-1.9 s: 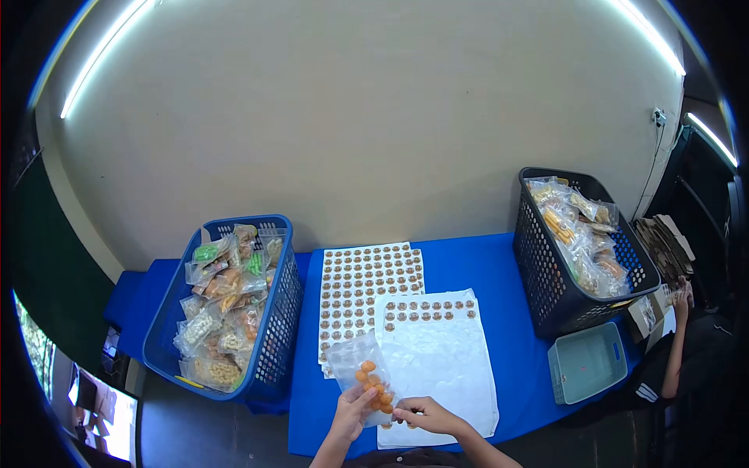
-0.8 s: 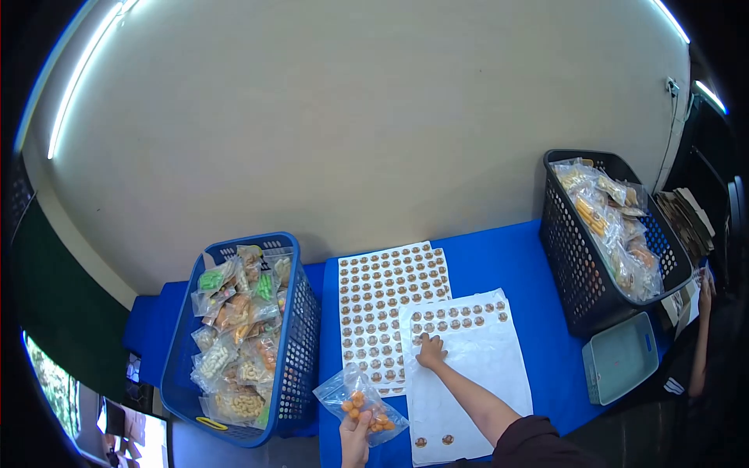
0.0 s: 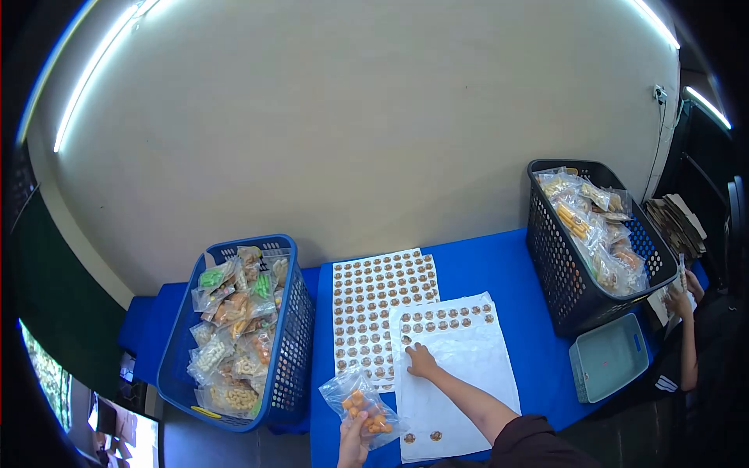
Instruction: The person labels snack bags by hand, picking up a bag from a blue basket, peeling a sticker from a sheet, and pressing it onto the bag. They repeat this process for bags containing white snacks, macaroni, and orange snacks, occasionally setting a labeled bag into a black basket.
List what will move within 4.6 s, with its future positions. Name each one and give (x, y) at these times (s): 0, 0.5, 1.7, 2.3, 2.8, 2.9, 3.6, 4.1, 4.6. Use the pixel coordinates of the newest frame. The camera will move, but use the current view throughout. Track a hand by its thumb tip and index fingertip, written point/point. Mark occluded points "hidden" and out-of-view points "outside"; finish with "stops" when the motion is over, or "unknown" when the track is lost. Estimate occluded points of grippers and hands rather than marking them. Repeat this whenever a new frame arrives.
clear bag of orange snack balls: (360, 408) (373, 424) (555, 373) (566, 371) (558, 366) (557, 365) (559, 370) (563, 372) (554, 375)
round brown label sticker: (406, 340) (405, 340) (581, 376) (573, 379) (564, 372) (563, 371) (562, 377) (564, 382) (557, 383)
left hand: (365, 415)/(367, 404) (381, 428)/(380, 421) (553, 377)/(549, 371) (561, 379)/(556, 371) (561, 375)/(552, 365) (560, 374)/(551, 365) (555, 382)/(545, 371) (566, 387)/(551, 373) (552, 380)/(546, 375)
right hand: (408, 368)/(407, 350) (409, 357)/(408, 340) (587, 374)/(583, 365) (579, 375)/(583, 362) (571, 369)/(575, 355) (571, 367)/(576, 353) (570, 370)/(572, 366) (569, 374)/(566, 366) (563, 374)/(559, 368)

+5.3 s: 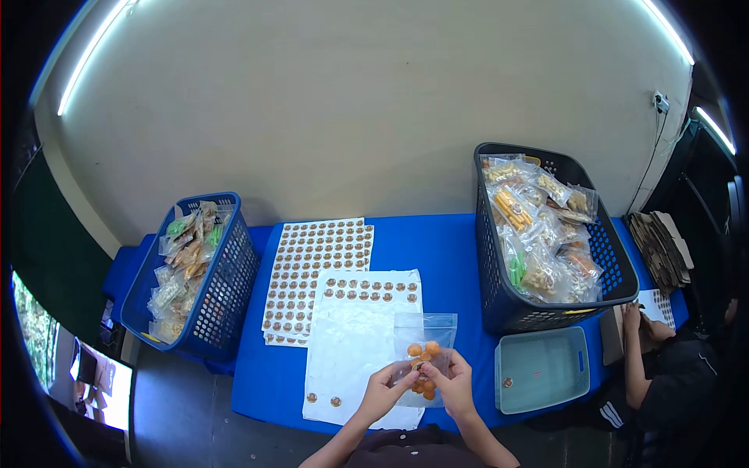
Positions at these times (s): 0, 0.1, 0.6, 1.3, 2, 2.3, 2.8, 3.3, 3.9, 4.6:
clear bag of orange snack balls: (423, 360) (424, 360) (416, 358) (422, 360) (426, 355) (422, 353) (410, 356) (398, 367) (378, 364) (410, 356)
round brown label sticker: (419, 367) (420, 367) (414, 366) (421, 367) (425, 361) (419, 360) (395, 369) hidden hidden hidden
left hand: (416, 375)/(417, 366) (416, 374)/(417, 364) (405, 366)/(408, 361) (418, 378)/(416, 362) (413, 368)/(415, 361) (409, 364)/(411, 359) (396, 345)/(401, 346) (390, 349)/(391, 348) (350, 330)/(354, 334) (408, 364)/(407, 357)
right hand: (426, 366)/(429, 354) (428, 363)/(431, 352) (416, 374)/(422, 349) (429, 359)/(430, 353) (425, 366)/(438, 342) (427, 370)/(439, 342) (431, 366)/(444, 343) (407, 369)/(417, 370) (397, 384)/(405, 385) (417, 366)/(423, 359)

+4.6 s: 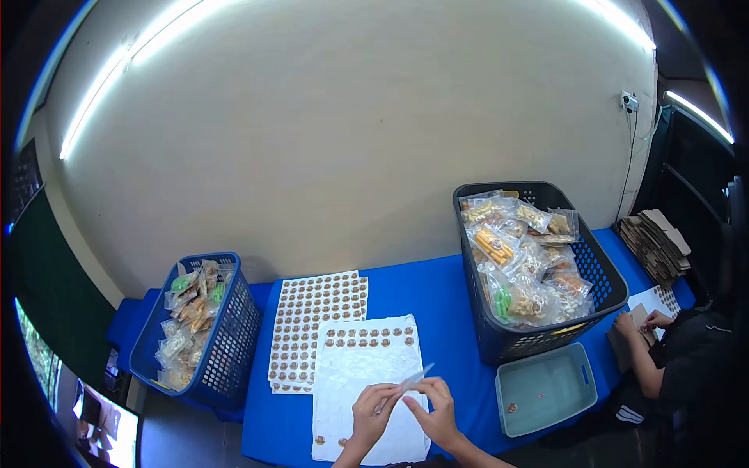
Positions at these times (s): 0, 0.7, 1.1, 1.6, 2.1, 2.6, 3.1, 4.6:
clear bag of orange snack balls: (400, 390) (363, 400) (302, 402) (367, 412) (377, 393) (359, 386) (373, 388) (523, 321)
round brown label sticker: hidden hidden hidden (374, 414) (375, 399) (362, 391) (374, 390) hidden
left hand: (399, 397)/(398, 391) (341, 378)/(344, 383) (275, 373)/(286, 381) (344, 371)/(362, 368) (330, 380)/(335, 372) (314, 386)/(316, 370) (357, 399)/(352, 380) (188, 323)/(192, 318)
right hand: (407, 398)/(412, 391) (387, 416)/(397, 416) (402, 407)/(410, 407) (399, 426)/(406, 432) (421, 402)/(419, 403) (410, 400)/(406, 409) (401, 416)/(397, 420) (389, 418)/(388, 418)

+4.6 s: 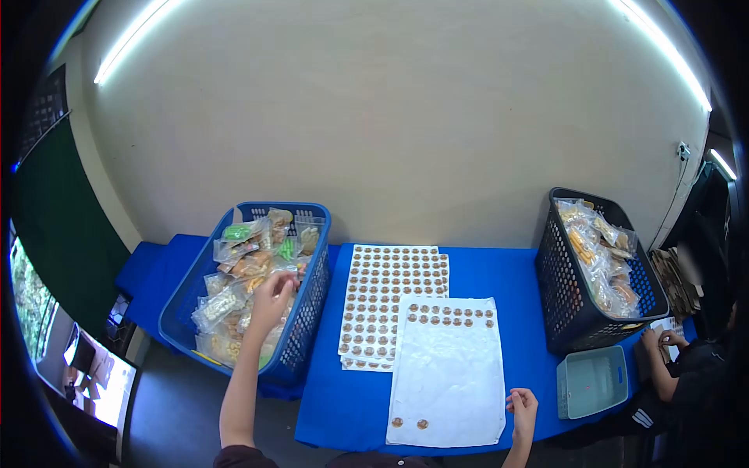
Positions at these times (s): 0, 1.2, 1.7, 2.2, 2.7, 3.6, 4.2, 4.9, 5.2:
clear bag of orange snack balls: (254, 264) (246, 238) (447, 388) (396, 381) (399, 374) (408, 375) (417, 363) (434, 378) (450, 379)
round brown label sticker: (489, 323) (489, 323) (489, 323) (489, 323) (489, 323) (489, 323) (490, 323) (490, 329) (498, 337)
left hand: (291, 286)/(294, 280) (248, 251)/(244, 239) (409, 427)/(418, 420) (382, 385)/(386, 375) (397, 393)/(399, 382) (396, 381)/(409, 376) (406, 371)/(416, 364) (424, 386)/(432, 379) (439, 389)/(448, 383)
right hand: (515, 393)/(512, 393) (429, 421)/(432, 414) (480, 392)/(444, 389) (396, 403)/(392, 390) (407, 411)/(402, 408) (483, 332)/(491, 319) (485, 331)/(489, 323) (484, 341)/(486, 332) (491, 340)/(492, 336)

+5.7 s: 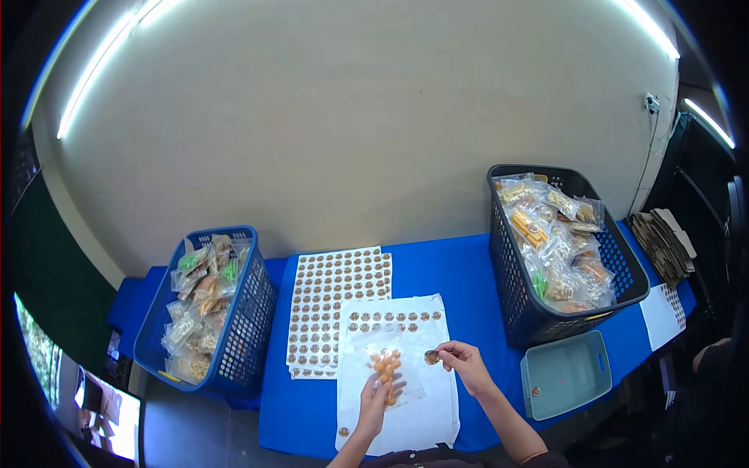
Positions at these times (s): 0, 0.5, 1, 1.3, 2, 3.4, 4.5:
clear bag of orange snack balls: (389, 370) (402, 371) (400, 379) (394, 383) (395, 385) (414, 382) (412, 382)
round brown label sticker: (432, 357) (404, 380) (399, 388) (396, 396) (396, 394) (418, 391) (412, 391)
left hand: (388, 383)/(389, 370) (392, 382)/(400, 377) (384, 387)/(396, 386) (381, 389)/(393, 391) (387, 395)/(393, 390) (409, 396)/(412, 388) (408, 396)/(408, 389)
right hand: (441, 355)/(436, 352) (412, 378)/(422, 343) (406, 387)/(415, 355) (406, 391)/(413, 359) (403, 390)/(409, 362) (427, 393)/(427, 384) (417, 390)/(417, 379)

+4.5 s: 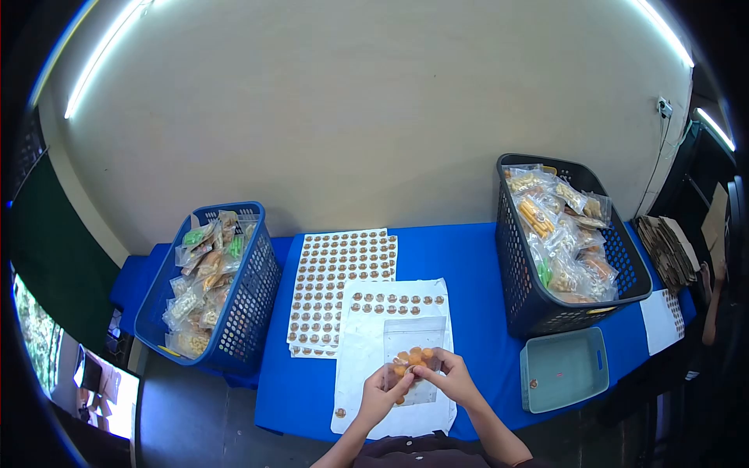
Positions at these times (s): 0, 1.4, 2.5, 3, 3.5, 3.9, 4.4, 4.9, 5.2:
clear bag of orange snack balls: (413, 362) (404, 360) (410, 359) (405, 362) (393, 372) (378, 365) (406, 352) (381, 372) (369, 361)
left hand: (408, 375)/(409, 369) (405, 365)/(405, 361) (404, 367)/(406, 360) (384, 345)/(394, 347) (387, 357)/(394, 357) (366, 344)/(368, 346) (397, 356)/(397, 349) (384, 347)/(385, 351) (359, 332)/(362, 338)
right hand: (418, 370)/(418, 359) (414, 372)/(413, 360) (413, 374)/(418, 356) (417, 377)/(424, 351) (404, 371)/(413, 368) (400, 377)/(407, 375) (406, 368)/(409, 352) (395, 362)/(404, 360) (391, 371)/(397, 368)

